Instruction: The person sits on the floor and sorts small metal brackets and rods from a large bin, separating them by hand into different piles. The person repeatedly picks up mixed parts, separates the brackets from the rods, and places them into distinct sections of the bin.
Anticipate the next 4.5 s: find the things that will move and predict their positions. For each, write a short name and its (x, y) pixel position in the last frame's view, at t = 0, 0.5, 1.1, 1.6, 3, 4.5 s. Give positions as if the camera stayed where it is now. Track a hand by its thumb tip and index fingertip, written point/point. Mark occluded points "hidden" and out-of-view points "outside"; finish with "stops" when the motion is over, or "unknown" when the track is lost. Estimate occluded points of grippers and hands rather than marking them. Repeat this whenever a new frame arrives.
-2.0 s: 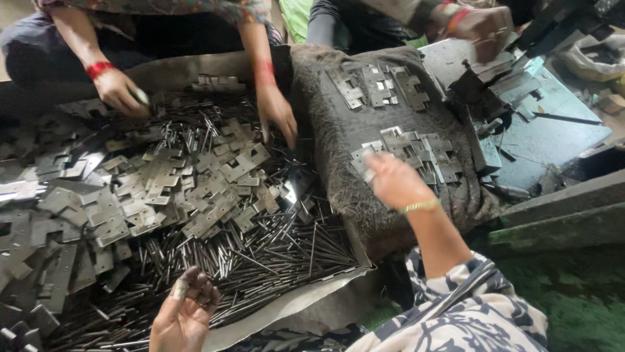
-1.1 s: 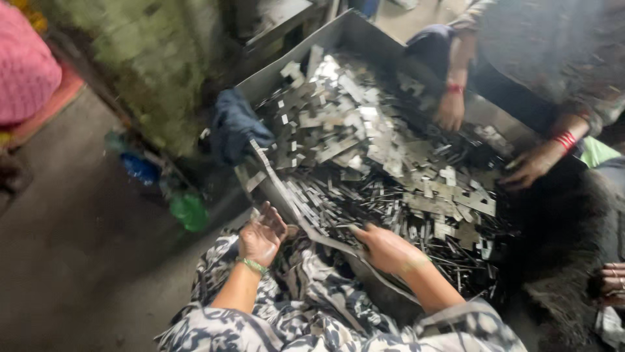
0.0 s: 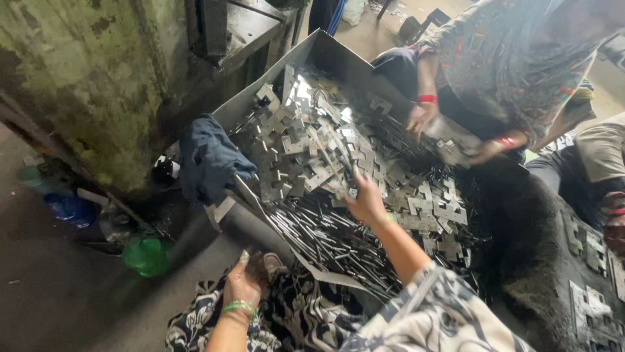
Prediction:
metal tongs: (337, 158) (290, 118) (312, 208) (346, 240) (440, 298) (299, 210)
left hand: (242, 253)/(249, 249) (241, 252)/(251, 245) (216, 252)/(226, 251) (215, 252)/(226, 252) (242, 248)/(241, 244) (375, 240)/(379, 230)
right hand: (335, 198)/(351, 168) (301, 143)/(311, 118) (337, 235)/(335, 202) (381, 285)/(386, 247) (448, 339)/(460, 308) (422, 311)/(402, 283)

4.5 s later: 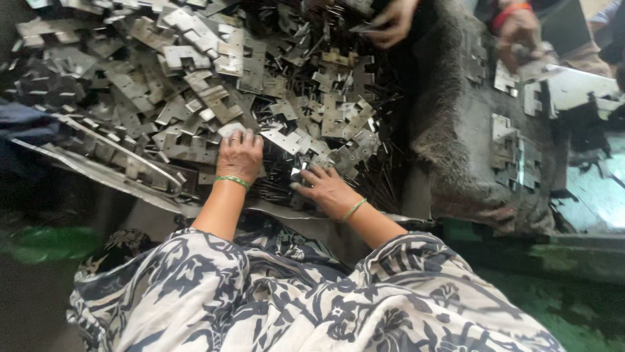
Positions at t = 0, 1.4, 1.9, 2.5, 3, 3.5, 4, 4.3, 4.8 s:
notched metal hinge plate: (232, 132) (277, 179) (240, 185) (395, 148) (479, 138) stops
notched metal hinge plate: hidden (365, 146) (342, 168) (394, 147) hidden hidden hidden hidden hidden
notched metal hinge plate: hidden hidden hidden hidden hidden (233, 138) (251, 166) (258, 178) (252, 178)
notched metal hinge plate: hidden hidden hidden hidden hidden hidden (377, 164) (367, 165) (334, 160)
left hand: (255, 149)/(255, 136) (284, 184)/(285, 184) (243, 168)/(250, 160) (277, 185)/(269, 161) (268, 177)/(275, 175) (235, 168)/(235, 131) (274, 189)/(274, 187) (264, 183)/(266, 181) (254, 164)/(262, 154)
right hand: (322, 205)/(295, 185) (366, 167)/(376, 140) (347, 180)/(349, 148) (403, 161)/(400, 142) (421, 155)/(419, 134) (358, 166)/(343, 158) (374, 170)/(369, 156) (376, 168)/(377, 144) (343, 180)/(342, 154)

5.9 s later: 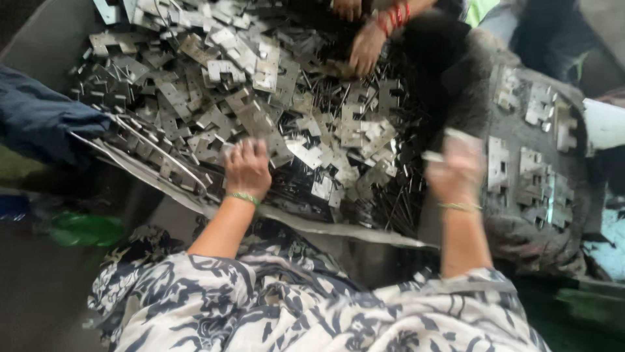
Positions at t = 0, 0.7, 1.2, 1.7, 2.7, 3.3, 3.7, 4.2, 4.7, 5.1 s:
notched metal hinge plate: hidden (279, 158) (296, 180) (274, 165) (492, 145) (496, 167) (496, 167) (496, 167) (496, 167) hidden
notched metal hinge plate: hidden (352, 179) (368, 187) (358, 178) (495, 148) hidden hidden hidden hidden hidden
notched metal hinge plate: hidden hidden hidden hidden hidden (223, 135) (281, 175) (280, 191) (286, 194) (288, 168)
left hand: (257, 155)/(257, 141) (281, 168)/(291, 150) (296, 177)/(299, 169) (298, 171)/(304, 163) (248, 180)/(235, 150) (233, 136)/(234, 124) (277, 177)/(279, 175) (278, 189)/(279, 189) (280, 195)/(281, 194) (286, 173)/(296, 165)
right hand: (437, 153)/(448, 135) (353, 178)/(341, 167) (399, 192)/(391, 177) (361, 203)/(355, 181) (490, 165)/(500, 147) (375, 192)/(355, 173) (367, 185)/(362, 179) (376, 196)/(373, 187) (387, 191)/(387, 189) (382, 191)/(383, 179)

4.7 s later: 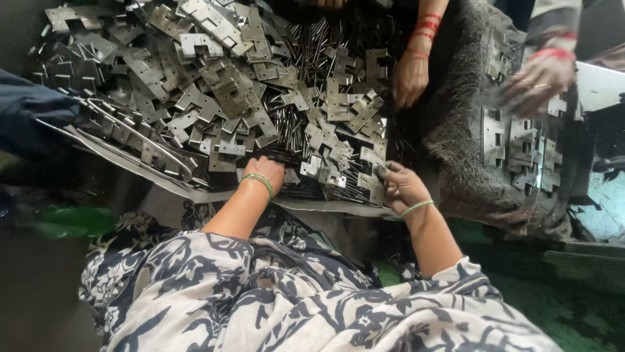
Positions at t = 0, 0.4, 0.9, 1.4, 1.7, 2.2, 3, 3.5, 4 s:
notched metal hinge plate: (278, 176) (277, 148) (282, 193) (375, 146) (516, 111) (484, 126) stops
notched metal hinge plate: (372, 176) (371, 168) (312, 176) (382, 148) hidden hidden hidden hidden hidden
notched metal hinge plate: hidden hidden hidden hidden hidden (251, 128) (282, 165) (263, 155) (312, 160)
notched metal hinge plate: hidden hidden hidden hidden hidden (330, 151) (368, 158) (346, 146) (319, 155)
left hand: (272, 179)/(273, 179) (277, 155)/(286, 146) (280, 162)/(301, 158) (260, 171)/(260, 153) (238, 152)/(237, 145) (258, 148)/(255, 130) (277, 164)/(277, 156) (278, 157)/(283, 144) (308, 162)/(297, 151)
right hand: (380, 167)/(380, 165) (375, 167)/(376, 156) (330, 192)/(314, 185) (393, 163)/(390, 142) (501, 140)/(524, 107) (332, 153)/(327, 127) (375, 160)/(360, 125) (344, 162)/(340, 140) (332, 172)/(330, 144)

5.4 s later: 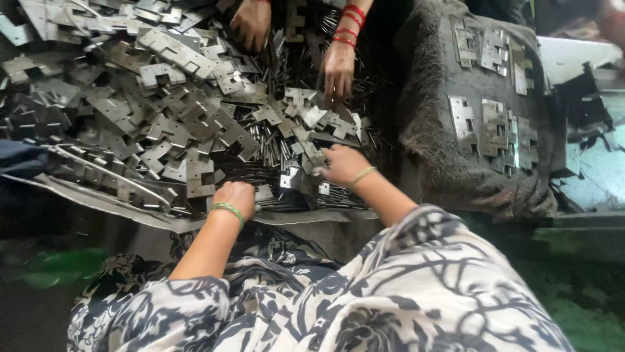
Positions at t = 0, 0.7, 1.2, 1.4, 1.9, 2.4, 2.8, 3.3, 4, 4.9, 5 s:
notched metal hinge plate: (252, 194) (252, 187) (212, 177) (262, 185) (343, 157) (475, 116) (467, 129) stops
notched metal hinge plate: (314, 164) (330, 160) (327, 159) (296, 162) (350, 154) hidden hidden hidden hidden hidden hidden
notched metal hinge plate: hidden hidden hidden hidden hidden hidden (200, 157) (238, 182) (259, 186) (445, 102) (446, 104)
notched metal hinge plate: hidden hidden hidden hidden hidden hidden (309, 174) (314, 169) (266, 187) (445, 108) hidden
notched metal hinge plate: hidden hidden hidden hidden hidden hidden hidden hidden hidden (258, 177) (263, 188)
left hand: (245, 201)/(246, 198) (244, 190)/(250, 184) (220, 161)/(223, 148) (258, 179)/(268, 165) (251, 195)/(236, 170) (254, 179)/(253, 172) (214, 147)/(216, 138) (244, 180)/(244, 179) (250, 171)/(267, 169) (251, 180)/(255, 166) (251, 181)/(254, 169)
right hand: (320, 172)/(326, 157) (345, 176)/(348, 168) (336, 167)/(331, 155) (315, 179)/(306, 161) (357, 171)/(352, 151) (468, 134)/(480, 110) (313, 181)/(317, 152) (325, 181)/(324, 168) (287, 216)/(271, 191) (437, 138)/(447, 112) (455, 131)/(467, 102)

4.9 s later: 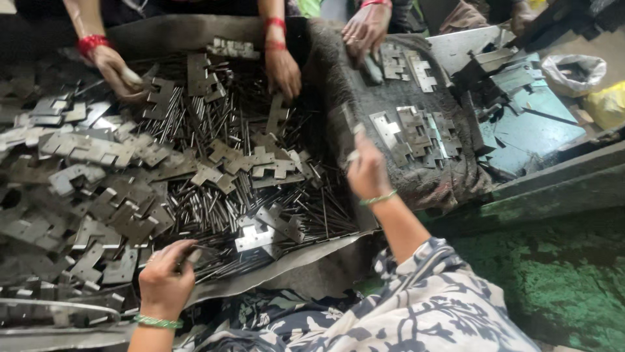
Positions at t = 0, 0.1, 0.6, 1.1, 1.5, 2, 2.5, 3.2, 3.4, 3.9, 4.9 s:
notched metal hinge plate: (350, 122) (351, 124) (360, 135) (360, 135) hidden hidden hidden hidden hidden hidden hidden
notched metal hinge plate: (193, 254) (202, 264) (148, 274) (168, 252) (205, 226) (146, 265) (215, 248) (366, 132) (365, 135) (364, 143) hidden
notched metal hinge plate: hidden hidden hidden (269, 219) (276, 205) (260, 199) (218, 235) hidden hidden hidden hidden
notched metal hinge plate: hidden hidden hidden hidden hidden hidden hidden hidden hidden (160, 268) (208, 235)
notched metal hinge plate: hidden hidden hidden hidden hidden hidden hidden hidden hidden (241, 243) (272, 220)
left hand: (189, 258)/(190, 243) (189, 260)/(189, 247) (125, 268)/(133, 260) (169, 221)/(178, 218) (204, 233)/(202, 232) (163, 254)/(159, 237) (224, 250)/(208, 229) (139, 279)/(130, 270) (137, 262)/(122, 259) (140, 248)/(127, 250) (211, 231)/(208, 230)
right hand: (356, 155)/(354, 130) (369, 144)/(367, 117) (293, 192)/(280, 179) (279, 222)/(268, 210) (278, 216)/(268, 196) (267, 213)/(260, 192) (246, 247)/(230, 217) (373, 142)/(366, 127) (384, 142)/(378, 121) (258, 252)/(238, 226) (282, 225)/(260, 212)

